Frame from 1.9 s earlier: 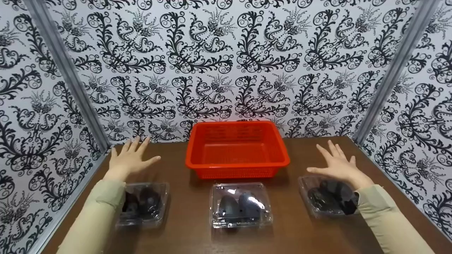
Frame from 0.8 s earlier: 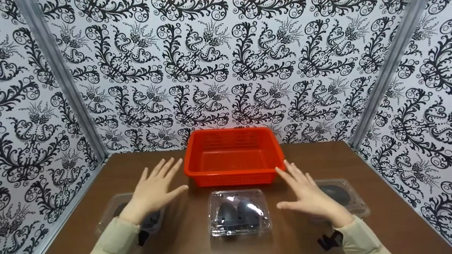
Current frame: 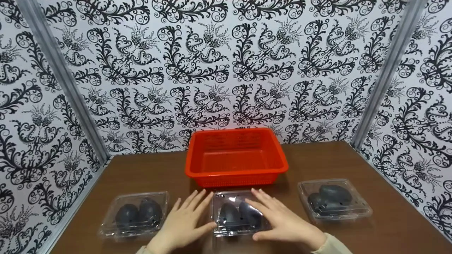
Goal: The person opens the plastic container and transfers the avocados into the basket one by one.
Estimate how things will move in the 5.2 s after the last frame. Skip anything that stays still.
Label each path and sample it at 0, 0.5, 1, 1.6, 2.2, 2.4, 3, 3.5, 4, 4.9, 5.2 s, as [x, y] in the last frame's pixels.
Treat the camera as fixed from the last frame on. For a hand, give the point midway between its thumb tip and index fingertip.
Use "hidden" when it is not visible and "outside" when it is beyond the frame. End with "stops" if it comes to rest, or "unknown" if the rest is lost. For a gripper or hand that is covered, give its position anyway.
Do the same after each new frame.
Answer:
left hand: [216, 209] [219, 217] stops
right hand: [251, 220] [242, 223] [239, 222] [236, 222] [236, 221] [235, 222] [232, 220] stops

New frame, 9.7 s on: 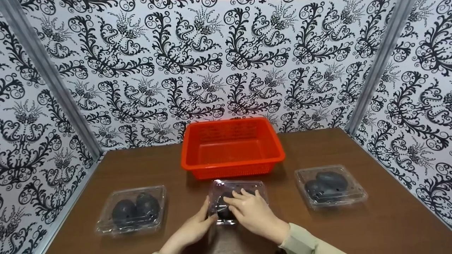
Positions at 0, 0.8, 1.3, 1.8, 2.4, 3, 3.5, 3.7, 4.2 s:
clear plastic clamshell container: [239, 202] [238, 204] [238, 204] [241, 205] [246, 205] [249, 204] stops
dark avocado: [248, 196] [248, 196] [248, 196] [252, 208] [256, 214] [248, 224] [245, 223] [243, 223] [235, 224]
right hand: [228, 205] [230, 197] [231, 191] [235, 181] [244, 175] [257, 170] [266, 167] [270, 168] [279, 174]

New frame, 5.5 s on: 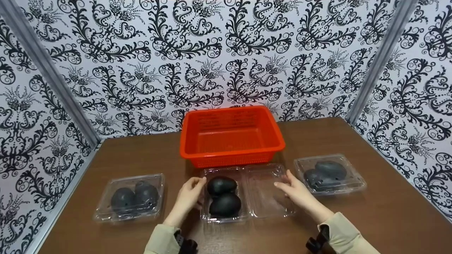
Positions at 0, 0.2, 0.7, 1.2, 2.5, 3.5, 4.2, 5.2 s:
left hand: [207, 182] [207, 184] [207, 190] stops
right hand: [283, 179] [283, 181] [279, 186] [266, 189] [222, 206] [219, 210] [220, 210] [222, 204]

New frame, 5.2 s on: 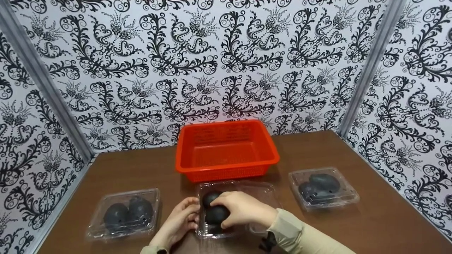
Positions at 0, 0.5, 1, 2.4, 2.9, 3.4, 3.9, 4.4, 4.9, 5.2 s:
dark avocado: [218, 214] [219, 213] [220, 208] [233, 185] [235, 172] [235, 160] [236, 152] [235, 147] [234, 141] [237, 138]
right hand: [218, 218] [219, 217] [220, 211] [231, 187] [234, 174] [234, 163] [236, 154] [235, 149] [235, 143] [237, 140]

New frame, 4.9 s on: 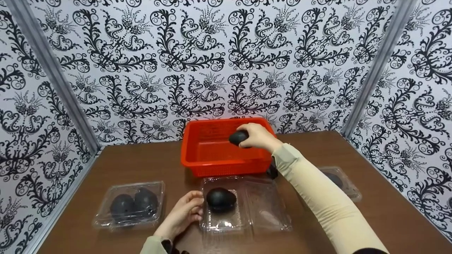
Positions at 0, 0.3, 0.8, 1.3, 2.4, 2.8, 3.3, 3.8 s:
dark avocado: [239, 138] [242, 134] [242, 138] [244, 145] [251, 153] stops
right hand: [240, 140] [242, 137] [241, 139] [243, 146] [252, 155] stops

